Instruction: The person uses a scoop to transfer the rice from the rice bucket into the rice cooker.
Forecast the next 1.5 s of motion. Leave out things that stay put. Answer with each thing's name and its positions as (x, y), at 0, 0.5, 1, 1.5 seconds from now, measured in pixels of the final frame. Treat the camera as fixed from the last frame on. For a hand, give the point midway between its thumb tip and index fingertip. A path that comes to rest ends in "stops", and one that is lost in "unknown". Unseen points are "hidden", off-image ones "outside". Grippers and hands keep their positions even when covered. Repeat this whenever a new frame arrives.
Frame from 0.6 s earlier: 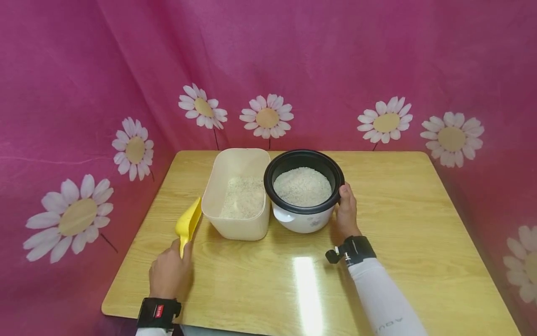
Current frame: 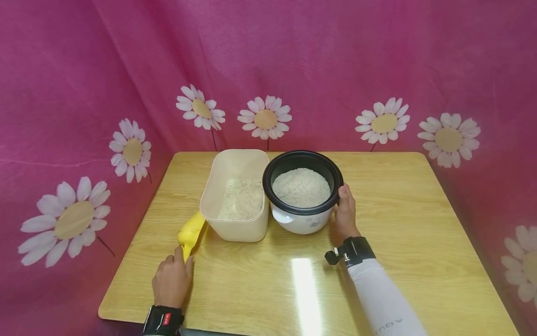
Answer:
yellow plastic scoop: (190, 233) (197, 238) (198, 237) (200, 241)
left hand: (193, 251) (202, 255) stops

